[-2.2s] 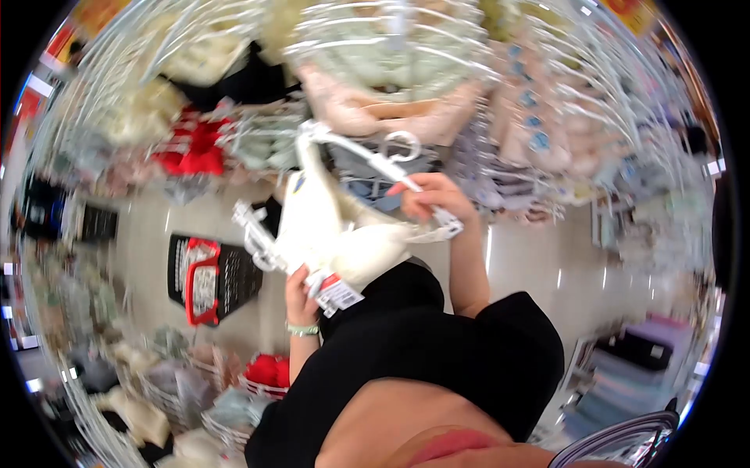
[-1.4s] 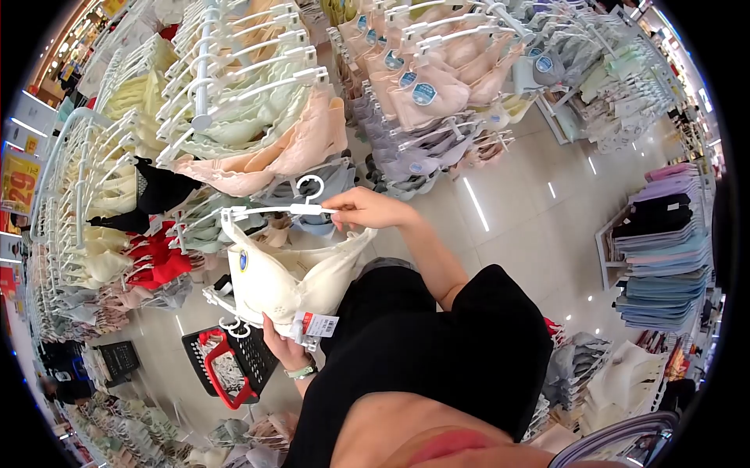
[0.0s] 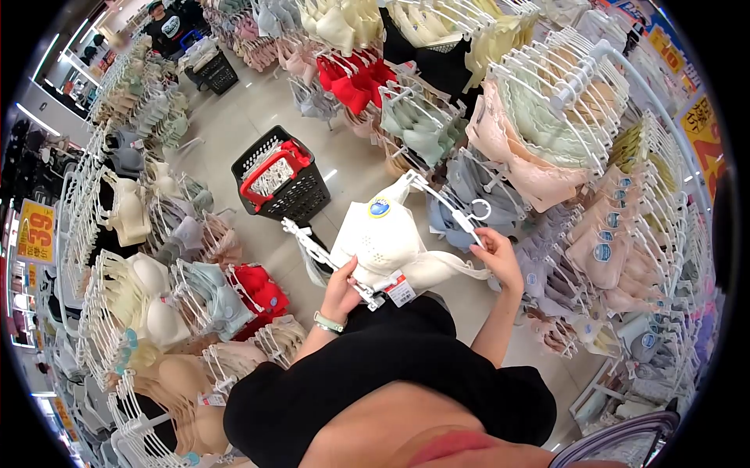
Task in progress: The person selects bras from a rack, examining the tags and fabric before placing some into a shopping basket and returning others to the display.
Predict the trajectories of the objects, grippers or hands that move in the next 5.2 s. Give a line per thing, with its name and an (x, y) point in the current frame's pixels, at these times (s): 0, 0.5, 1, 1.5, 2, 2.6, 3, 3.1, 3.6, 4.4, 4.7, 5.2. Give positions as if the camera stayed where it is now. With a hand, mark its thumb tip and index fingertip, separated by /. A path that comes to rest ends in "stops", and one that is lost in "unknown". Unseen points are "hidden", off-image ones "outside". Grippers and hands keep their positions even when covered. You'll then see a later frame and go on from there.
cream bra on white hanger: (393, 243) (405, 203) (384, 171) (353, 119) (306, 27) (313, 27) stops
black bra on white hanger: (312, 246) (346, 166) (319, 147) (291, 100) (222, 116) (199, 122) (221, 98) (232, 92) (302, 97) (267, 72) (293, 90) (299, 79)
mint green bra on white hanger: hidden hidden hidden hidden hidden hidden (209, 107) (224, 99) (298, 112) (285, 109) (276, 102) (260, 89)
left hand: (354, 256)/(365, 247) (364, 199)/(378, 193) (328, 161)/(349, 156) (298, 114)/(309, 111) (232, 111)/(244, 105) (211, 124)/(222, 118) (247, 102)/(258, 103) (262, 101)/(271, 104) (293, 115)/(312, 116) (300, 112)/(312, 109) (286, 105)/(307, 111) (292, 97)/(284, 102)
right hand: (472, 249)/(473, 239) (500, 230)/(499, 215) (482, 173)/(477, 159) (431, 116)/(426, 106) (324, 4)/(323, 1) (319, 2)/outside (260, 78)/(264, 75) (251, 99)/(258, 89) (300, 129)/(300, 134) (306, 122)/(314, 127) (353, 107)/(350, 107) (375, 104)/(371, 104)

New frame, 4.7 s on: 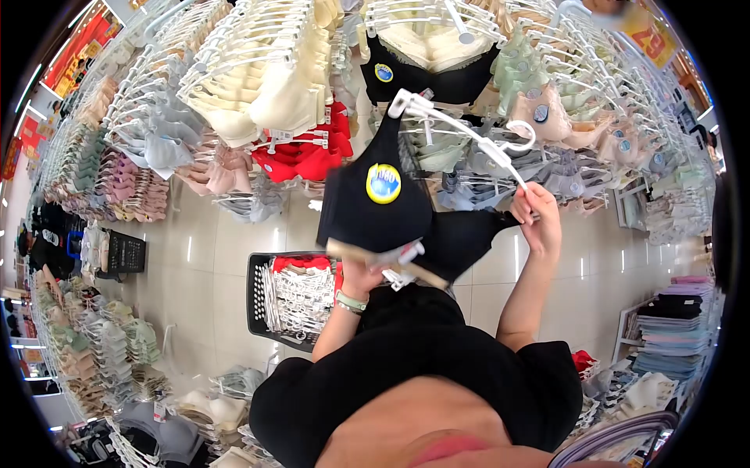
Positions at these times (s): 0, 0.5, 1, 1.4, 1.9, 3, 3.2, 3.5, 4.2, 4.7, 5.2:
black bra on white hanger: (404, 216) (407, 199) (414, 164) (425, 134) (440, 82) (430, 87) stops
mint green bra on white hanger: (318, 242) (308, 248) (352, 249) (350, 211) (355, 246) (355, 245) (413, 242) (422, 203) (420, 247) (413, 246) (387, 262)
left hand: (339, 237)/(376, 223) (373, 224)/(370, 238) (374, 211)/(377, 230) (380, 192)/(387, 172) (378, 216)/(378, 187) (417, 222)/(412, 204) (406, 224)/(409, 212) (343, 220)/(347, 216) (419, 250)/(416, 222) (390, 233)/(415, 222) (361, 253)/(381, 233)
right hand: (531, 193)/(519, 193) (518, 171)/(508, 173) (518, 105)/(509, 104) (507, 67)/(501, 66) (489, 43)/(485, 46) (424, 245)/(424, 243) (450, 220)/(451, 225) (482, 229)/(479, 231) (502, 182)/(496, 194) (485, 192)/(479, 199) (416, 245)/(416, 224)

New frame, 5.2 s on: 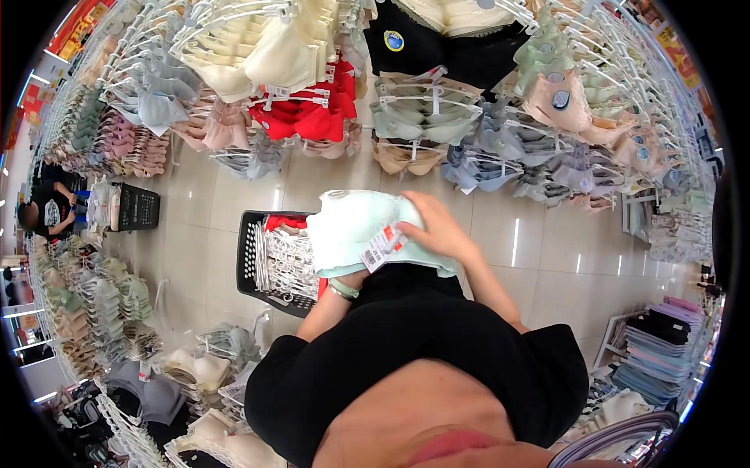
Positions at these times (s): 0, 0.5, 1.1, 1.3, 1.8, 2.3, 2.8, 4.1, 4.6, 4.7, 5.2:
mint green bra on white hanger: (375, 234) (367, 235) (386, 234) (385, 235) (377, 250) (378, 244) (389, 246) (430, 164) (423, 128) (421, 127) (412, 122)
right hand: (407, 220)/(411, 197) (401, 212)/(409, 210) (432, 207)/(433, 205) (430, 207)/(434, 205) (426, 208)/(440, 221) (437, 193)/(447, 206) (426, 221)/(418, 212) (441, 122)/(456, 131) (443, 110)/(448, 111) (444, 109)/(448, 107) (426, 121)/(439, 113)

